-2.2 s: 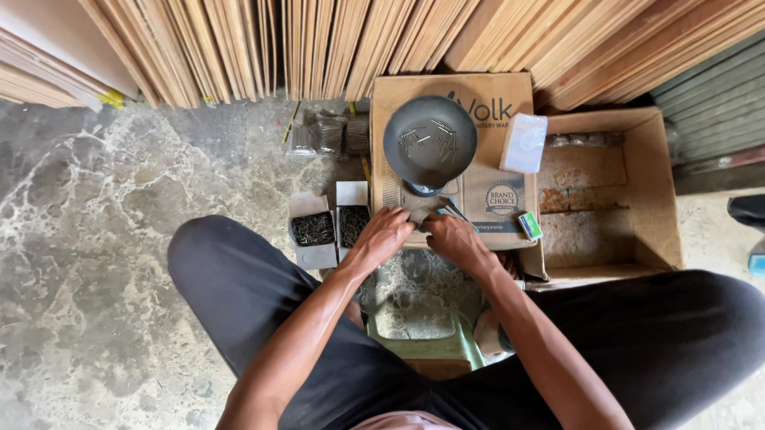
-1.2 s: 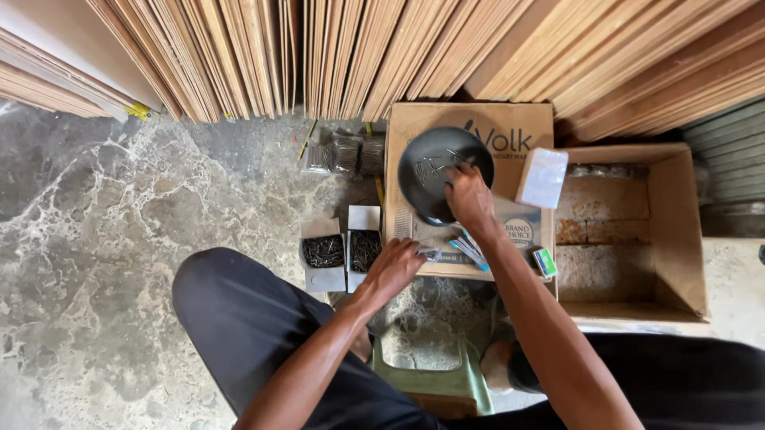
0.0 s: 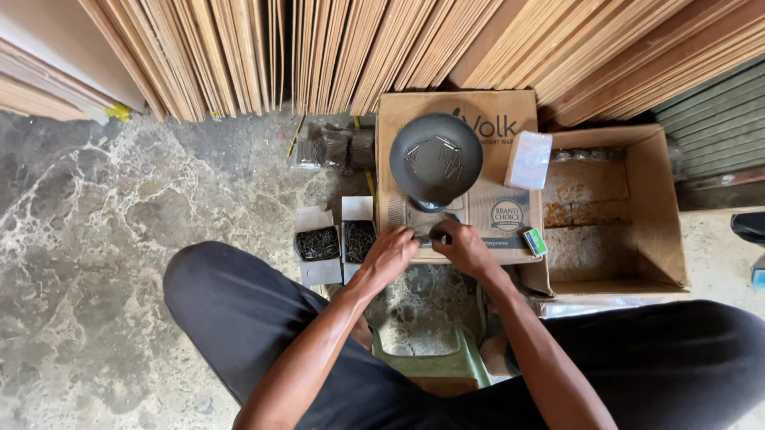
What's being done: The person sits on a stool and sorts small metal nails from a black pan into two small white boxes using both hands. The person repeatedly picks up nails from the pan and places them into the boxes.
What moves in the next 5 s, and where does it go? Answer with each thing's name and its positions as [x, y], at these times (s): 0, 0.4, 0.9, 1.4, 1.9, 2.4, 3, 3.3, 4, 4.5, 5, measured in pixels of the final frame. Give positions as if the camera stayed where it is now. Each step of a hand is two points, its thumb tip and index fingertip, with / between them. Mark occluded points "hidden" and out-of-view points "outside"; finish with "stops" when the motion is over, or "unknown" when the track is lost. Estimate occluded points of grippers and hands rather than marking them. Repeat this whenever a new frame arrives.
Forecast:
right hand: [428, 241]/[432, 231] [427, 246]/[431, 240] [426, 243]/[427, 245] [434, 236]/[430, 234] [431, 246]/[427, 242] [433, 246]/[429, 248] [433, 253]/[427, 247] [442, 253]/[434, 245] [433, 242]/[432, 245] [431, 224]/[428, 222] [408, 161]/[423, 151]

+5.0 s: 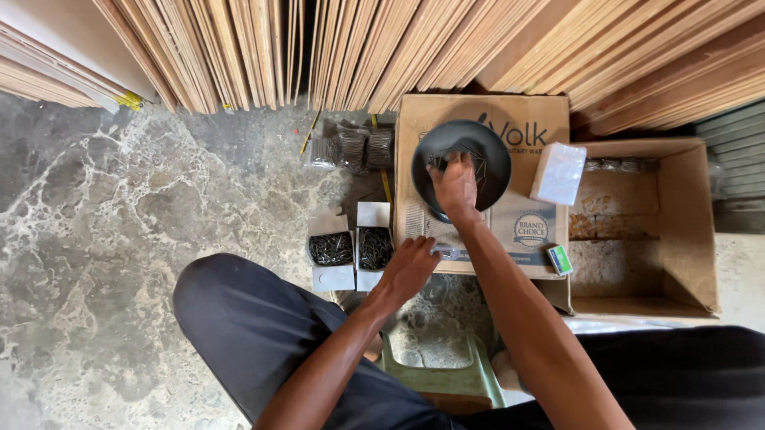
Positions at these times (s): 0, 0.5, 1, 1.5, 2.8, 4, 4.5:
right hand: [431, 170]/[448, 160] [441, 189]/[449, 185] [472, 188]/[476, 181] [449, 254]/[449, 245] [453, 257]/[449, 255] [454, 193]/[454, 186] [442, 198]/[452, 191]

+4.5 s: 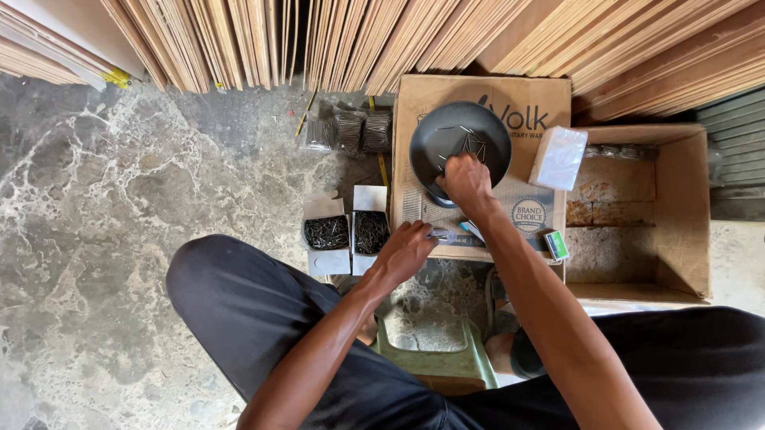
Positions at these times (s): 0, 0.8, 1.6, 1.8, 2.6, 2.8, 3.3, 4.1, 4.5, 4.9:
right hand: [440, 182]/[450, 175] [456, 235]/[450, 222] [450, 242]/[445, 240] [449, 242]/[447, 242] [448, 189]/[450, 182] [447, 183]/[449, 174] [444, 168]/[455, 157] [443, 179]/[460, 169] [460, 236]/[455, 223] [447, 245]/[447, 240]

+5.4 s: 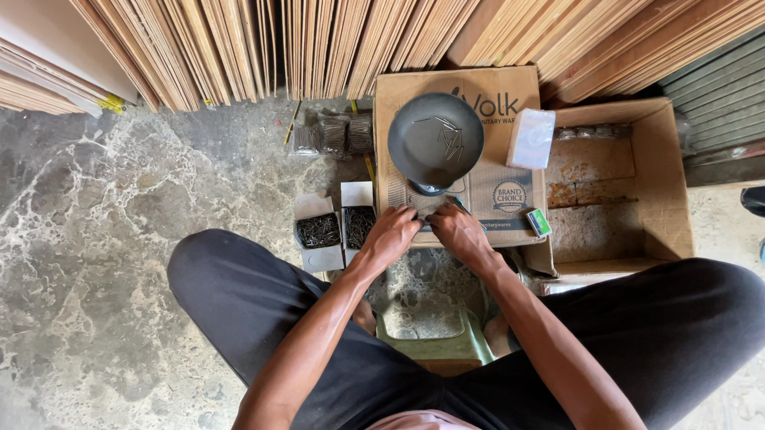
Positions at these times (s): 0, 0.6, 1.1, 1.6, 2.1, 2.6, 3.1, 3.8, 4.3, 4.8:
small bunch of metal nails: hidden hidden hidden hidden hidden hidden [437, 161] [439, 158] [435, 158] [448, 148]
right hand: [431, 226]/[431, 226] [441, 213]/[436, 211] [431, 149]/[439, 120] [422, 143]/[426, 132] [410, 158]/[409, 143] [425, 158]/[428, 143] [449, 164]/[449, 149] [435, 169]/[442, 156] [434, 163]/[439, 153] [443, 151]/[445, 142]

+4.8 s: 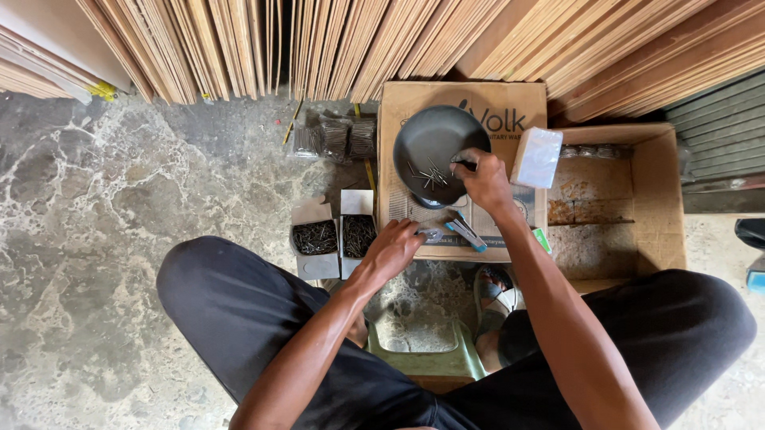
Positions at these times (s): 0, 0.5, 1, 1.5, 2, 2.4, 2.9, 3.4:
small bunch of metal nails: [457, 165] [434, 231] hidden hidden hidden hidden hidden hidden
right hand: [451, 168]/[454, 158] [433, 236]/[427, 226] [433, 241]/[429, 235] [442, 234]/[439, 233] [433, 255]/[436, 245] [437, 253]/[439, 243] [450, 185]/[451, 173] [431, 181]/[448, 176]

